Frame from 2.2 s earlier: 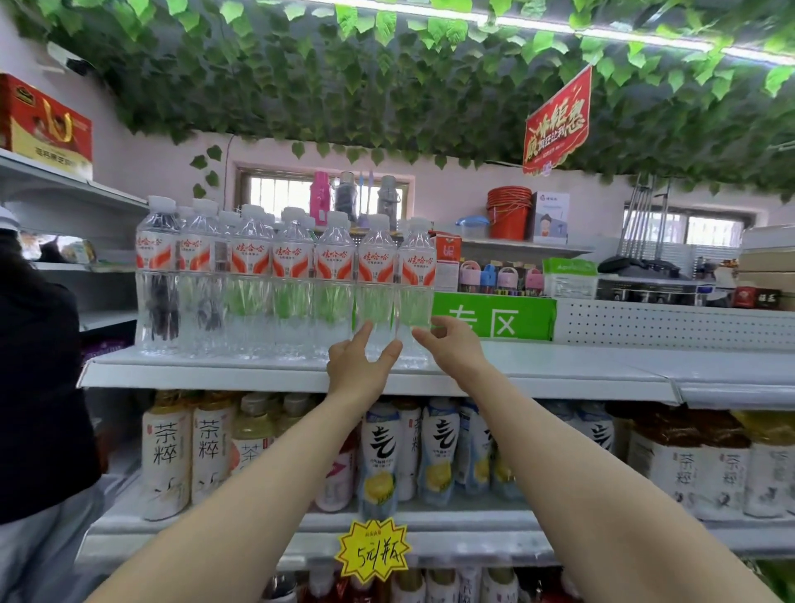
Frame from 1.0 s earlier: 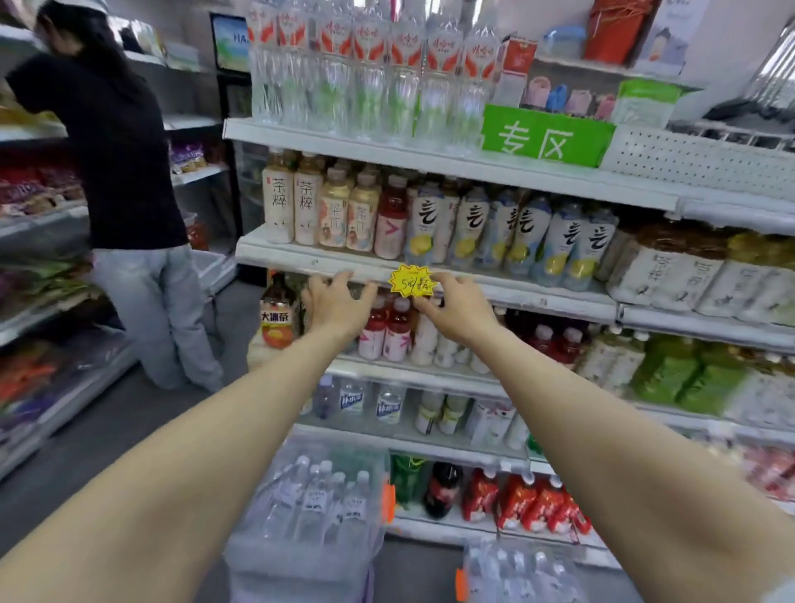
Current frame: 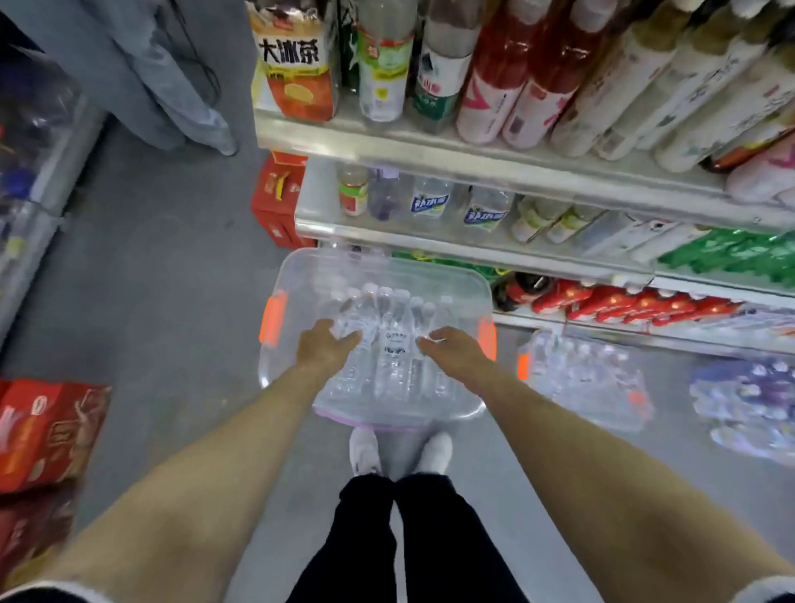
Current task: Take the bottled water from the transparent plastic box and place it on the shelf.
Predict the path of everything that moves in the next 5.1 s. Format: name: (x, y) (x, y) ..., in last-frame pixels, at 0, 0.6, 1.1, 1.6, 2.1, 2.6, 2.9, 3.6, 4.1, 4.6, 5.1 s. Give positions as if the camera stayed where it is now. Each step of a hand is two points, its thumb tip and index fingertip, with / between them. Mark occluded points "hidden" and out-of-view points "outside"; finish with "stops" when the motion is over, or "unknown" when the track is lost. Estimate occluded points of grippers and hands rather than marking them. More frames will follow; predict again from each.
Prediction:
clear water bottle with white label: (394, 346) (395, 342) (405, 339) (447, 291) (685, 85) hidden hidden hidden hidden hidden hidden
clear water bottle with white label: (360, 338) (360, 334) (359, 336) (388, 281) (550, 13) hidden hidden hidden hidden hidden hidden
left hand: (359, 331)/(333, 325) (372, 353)/(344, 336) (368, 344)/(357, 345) (391, 306)/(397, 290) (595, 19)/(566, 127) unknown
right hand: (414, 340)/(430, 339) (386, 357)/(398, 355) (393, 348)/(398, 355) (438, 305)/(441, 314) (658, 138)/(617, 139) unknown

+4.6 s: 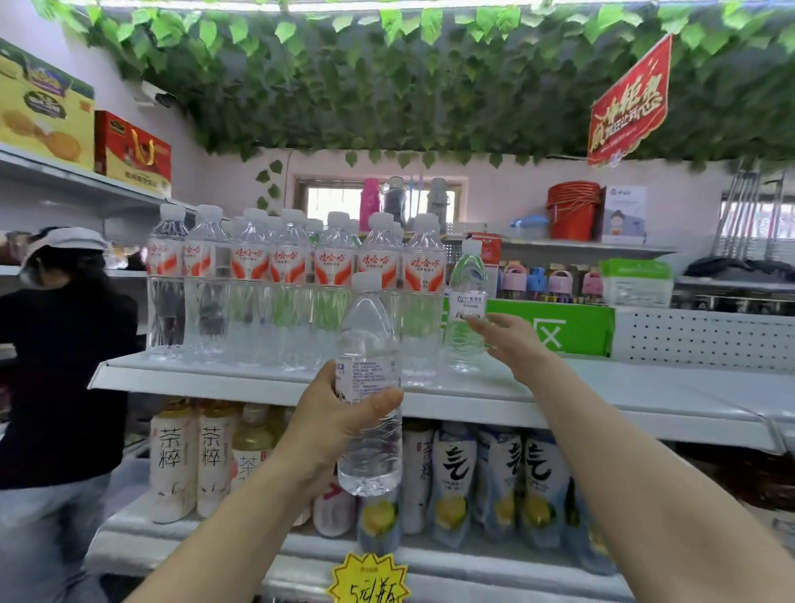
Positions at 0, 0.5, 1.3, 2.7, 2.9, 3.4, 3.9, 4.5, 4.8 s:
clear water bottle with white label: (368, 385) (363, 399) (521, 387) (506, 305) stops
left hand: (407, 390)/(365, 359) (415, 403)/(384, 384) (542, 393)/(508, 355) (508, 325)/(470, 321) (505, 339)/(468, 334) (414, 393)/(369, 347) (260, 494)/(236, 464) outside outside
right hand: (465, 317)/(483, 316) (386, 444)/(395, 402) (513, 432)/(508, 413) (496, 335)/(509, 331) (504, 343)/(524, 339) (453, 404)/(481, 340) (326, 511)/(374, 439) outside outside

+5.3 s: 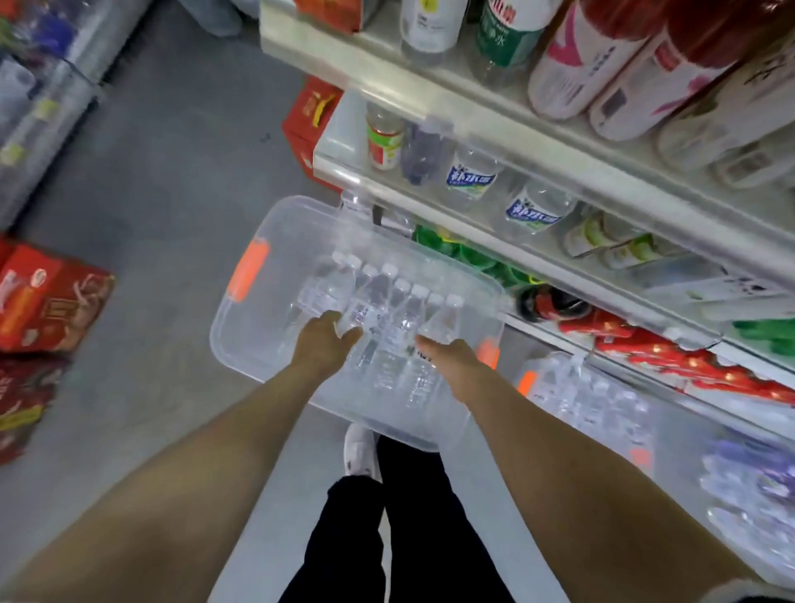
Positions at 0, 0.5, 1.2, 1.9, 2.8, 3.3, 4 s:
clear water bottle with white label: (365, 312) (362, 313) (366, 315) (336, 328) hidden hidden hidden
left hand: (358, 329)/(336, 319) (355, 328)/(335, 315) (377, 326)/(350, 319) (369, 328)/(358, 352) unknown
right hand: (422, 342)/(440, 358) (395, 353)/(415, 345) (398, 348)/(410, 343) (398, 349)/(411, 337) unknown

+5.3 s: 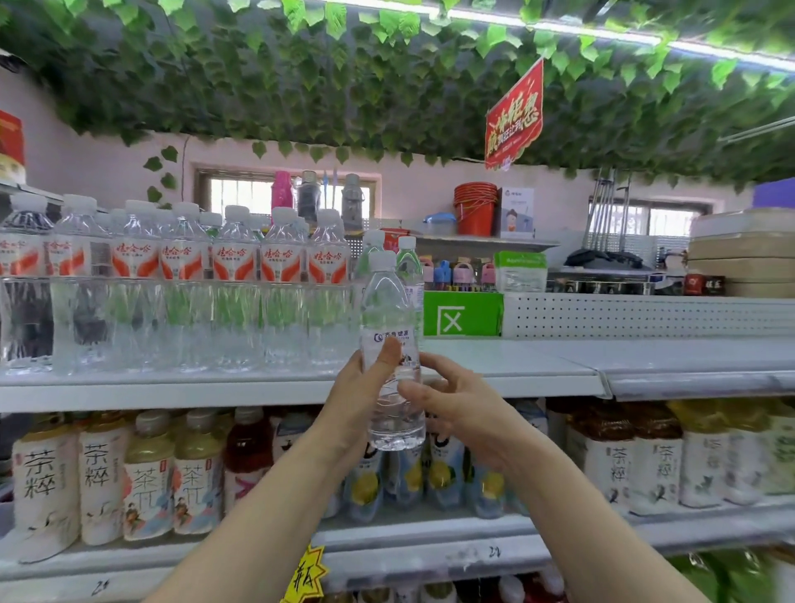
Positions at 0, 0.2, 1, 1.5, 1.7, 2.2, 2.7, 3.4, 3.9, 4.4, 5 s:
clear water bottle with white label: (391, 351) (427, 337) (427, 297) (413, 299) (412, 300) (411, 297) stops
left hand: (407, 332)/(401, 342) (444, 314)/(434, 324) (396, 317)/(373, 303) (397, 320)/(373, 304) (397, 319)/(370, 304) (404, 319)/(371, 308) (387, 339)/(363, 339) outside/(152, 530) outside outside outside
right hand: (397, 385)/(398, 357) (431, 368)/(431, 345) (423, 324)/(434, 302) (408, 328)/(415, 309) (407, 325)/(414, 307) (405, 322)/(416, 307) (405, 333)/(431, 312) (236, 597)/(271, 503) outside outside outside

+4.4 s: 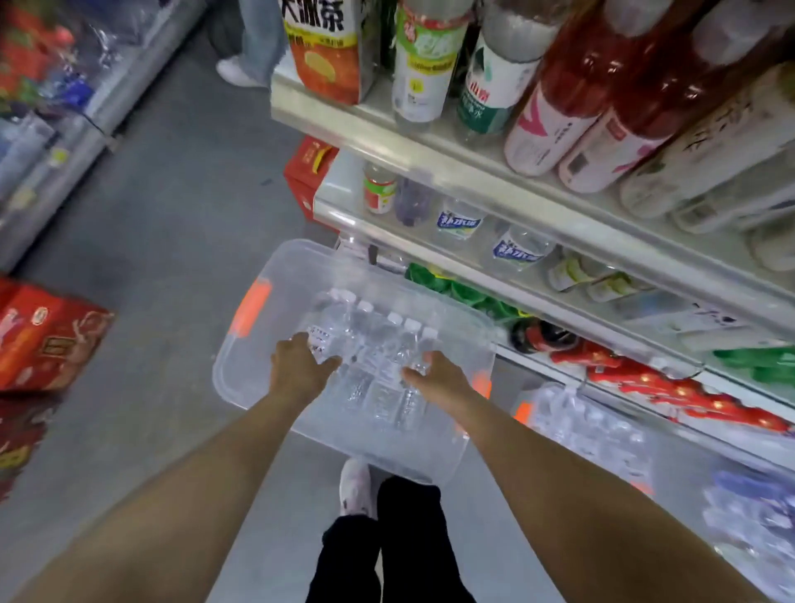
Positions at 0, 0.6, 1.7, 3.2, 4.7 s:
clear water bottle with white label: (393, 369) (395, 369) (650, 355) hidden hidden
clear water bottle with white label: (323, 336) (321, 336) (463, 236) hidden hidden
left hand: (339, 361)/(305, 343) (343, 356)/(303, 342) (529, 269)/(482, 243) unknown
right hand: (403, 372)/(428, 360) (374, 368)/(424, 370) (625, 427)/(577, 323) unknown

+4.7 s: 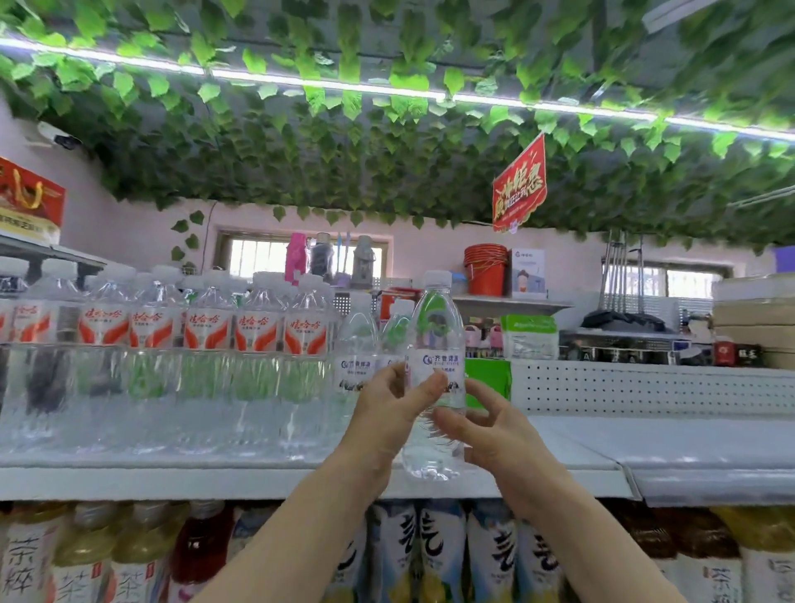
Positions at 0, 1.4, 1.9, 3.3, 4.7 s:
clear water bottle with white label: (435, 375) (403, 379) (403, 378) (365, 429) hidden
left hand: (449, 377)/(439, 372) (419, 350)/(414, 289) (415, 356)/(401, 284) outside unknown
right hand: (436, 415)/(449, 372) (395, 414)/(403, 382) (401, 412)/(410, 418) outside unknown

